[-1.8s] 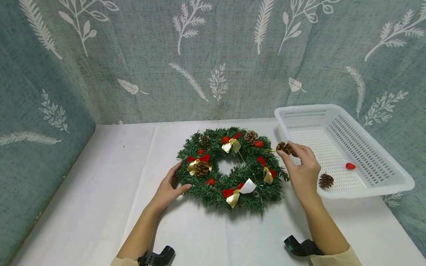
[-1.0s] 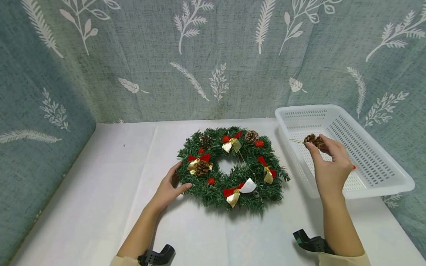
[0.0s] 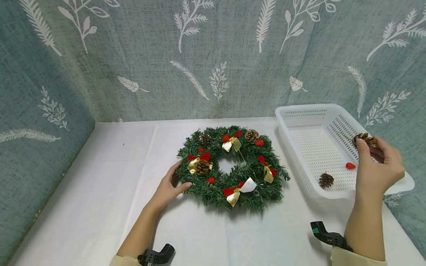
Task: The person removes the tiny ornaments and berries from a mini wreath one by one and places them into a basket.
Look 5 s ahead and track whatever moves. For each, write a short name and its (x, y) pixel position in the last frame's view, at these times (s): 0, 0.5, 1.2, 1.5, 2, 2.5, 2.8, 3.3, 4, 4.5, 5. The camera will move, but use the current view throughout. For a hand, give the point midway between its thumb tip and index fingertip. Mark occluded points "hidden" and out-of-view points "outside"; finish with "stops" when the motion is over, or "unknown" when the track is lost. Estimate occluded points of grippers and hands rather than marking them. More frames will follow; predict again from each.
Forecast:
small golden-brown pine cone: (364, 140) (362, 144) (354, 146) (304, 130) stops
right hand: (360, 136) (358, 138) (348, 140) (348, 141) (345, 140) (330, 138) (321, 138) (291, 144) (254, 153) (232, 163) (216, 171)

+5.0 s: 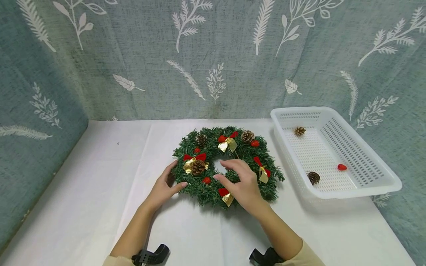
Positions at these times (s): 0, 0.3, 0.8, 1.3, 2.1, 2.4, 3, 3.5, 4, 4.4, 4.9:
red berry ornament: (206, 180) (206, 180) (206, 180) (206, 180) (207, 181) (207, 181) (209, 177) (214, 172) (219, 166) (228, 159) (250, 146)
right hand: (212, 170) (208, 173) (204, 176) (202, 180) (200, 181) (201, 181) (203, 177) (207, 173) (211, 168) (220, 161) (242, 148)

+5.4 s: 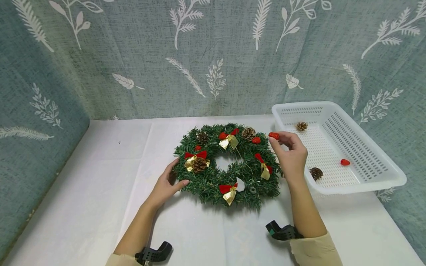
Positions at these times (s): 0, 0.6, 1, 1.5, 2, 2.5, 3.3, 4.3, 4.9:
red berry ornament: (274, 136) (307, 133) (324, 137) (314, 145) stops
right hand: (267, 136) (300, 133) (316, 136) (318, 138) (316, 136) (308, 132) (281, 129) (255, 138) (249, 141)

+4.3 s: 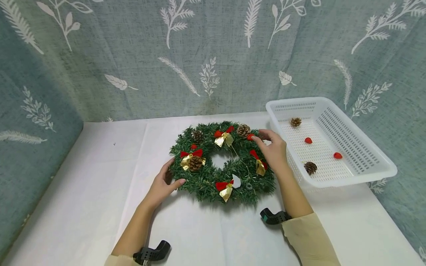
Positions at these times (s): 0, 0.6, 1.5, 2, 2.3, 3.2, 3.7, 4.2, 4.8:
red berry ornament: (250, 137) (251, 137) (254, 138) (254, 136) (254, 135) (262, 130) (283, 124) (316, 122) (331, 126)
right hand: (250, 135) (244, 138) (246, 138) (248, 137) (246, 136) (255, 130) (277, 125) (308, 122) (325, 125)

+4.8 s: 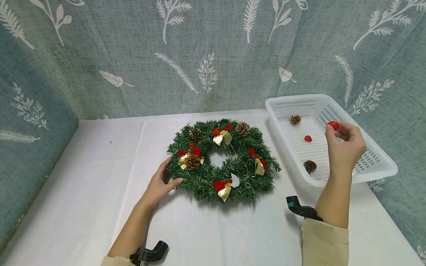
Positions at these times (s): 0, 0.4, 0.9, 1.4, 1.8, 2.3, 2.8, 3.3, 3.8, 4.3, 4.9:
red berry ornament: (333, 125) (336, 126) (310, 150) stops
right hand: (326, 124) (330, 123) (330, 121) (318, 118) (309, 116) (287, 118) (259, 123) (243, 129) (236, 128) stops

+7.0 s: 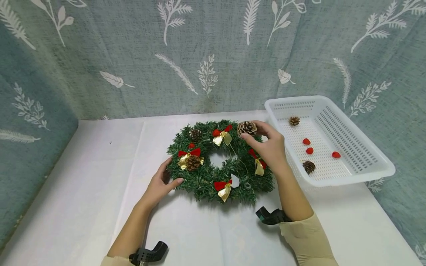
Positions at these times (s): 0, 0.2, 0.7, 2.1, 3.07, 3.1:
white-tipped pine cone: (247, 129) (251, 124) (252, 122) (294, 116) (317, 119) (318, 119)
right hand: (240, 129) (245, 125) (248, 123) (288, 116) (312, 119) (312, 119)

